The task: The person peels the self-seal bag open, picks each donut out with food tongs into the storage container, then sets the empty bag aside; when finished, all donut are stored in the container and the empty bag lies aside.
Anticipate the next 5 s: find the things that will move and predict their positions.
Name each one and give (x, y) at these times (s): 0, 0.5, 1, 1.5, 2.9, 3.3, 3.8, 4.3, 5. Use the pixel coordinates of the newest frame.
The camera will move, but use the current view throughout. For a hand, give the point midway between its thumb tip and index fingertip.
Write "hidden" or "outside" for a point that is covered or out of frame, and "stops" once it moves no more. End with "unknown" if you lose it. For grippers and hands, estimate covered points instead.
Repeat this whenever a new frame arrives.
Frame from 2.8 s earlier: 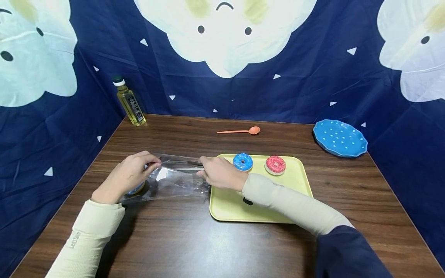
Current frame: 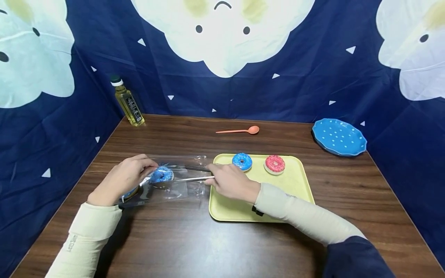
metal food tongs: (197, 174) (214, 172) (238, 176) (255, 181) (278, 191) (279, 185) (258, 174) (226, 175) (202, 174)
blue frosted donut: (162, 175) (181, 171) (203, 174) (222, 179) (243, 191) stops
right hand: (200, 176) (221, 175) (248, 182) (269, 188) (293, 196) (295, 189) (271, 178) (235, 175) (204, 173)

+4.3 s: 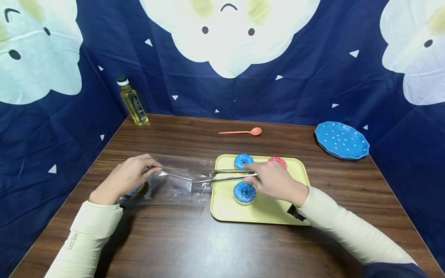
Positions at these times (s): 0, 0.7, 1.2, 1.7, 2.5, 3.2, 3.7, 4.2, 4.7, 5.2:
metal food tongs: (228, 175) (205, 174) (187, 171) (181, 172) (184, 170) (206, 167) (223, 167) (238, 168) stops
blue frosted donut: (137, 190) (137, 190) (137, 190) (137, 190) (145, 181) (166, 175) (183, 174) (197, 172) (204, 175) (204, 175)
right hand: (237, 175) (206, 173) (191, 171) (183, 172) (188, 170) (214, 166) (232, 167) (250, 170) (255, 172) (251, 172)

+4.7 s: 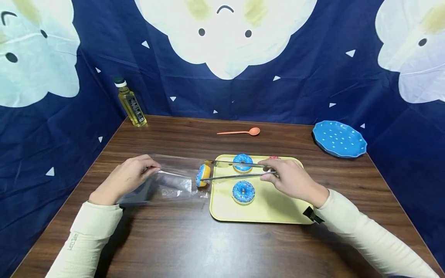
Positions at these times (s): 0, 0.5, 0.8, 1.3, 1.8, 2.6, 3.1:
metal food tongs: (240, 171) (238, 171) (244, 170) (268, 172) (301, 180) (325, 194) (334, 199)
blue frosted donut: (203, 175) (203, 175) (208, 173) (228, 168) (254, 173) (275, 189) (277, 192)
left hand: (153, 170) (153, 171) (152, 171) (153, 172) (157, 175) (162, 179) (163, 180)
right hand: (254, 171) (249, 172) (258, 172) (285, 176) (317, 186) (343, 199) (352, 204)

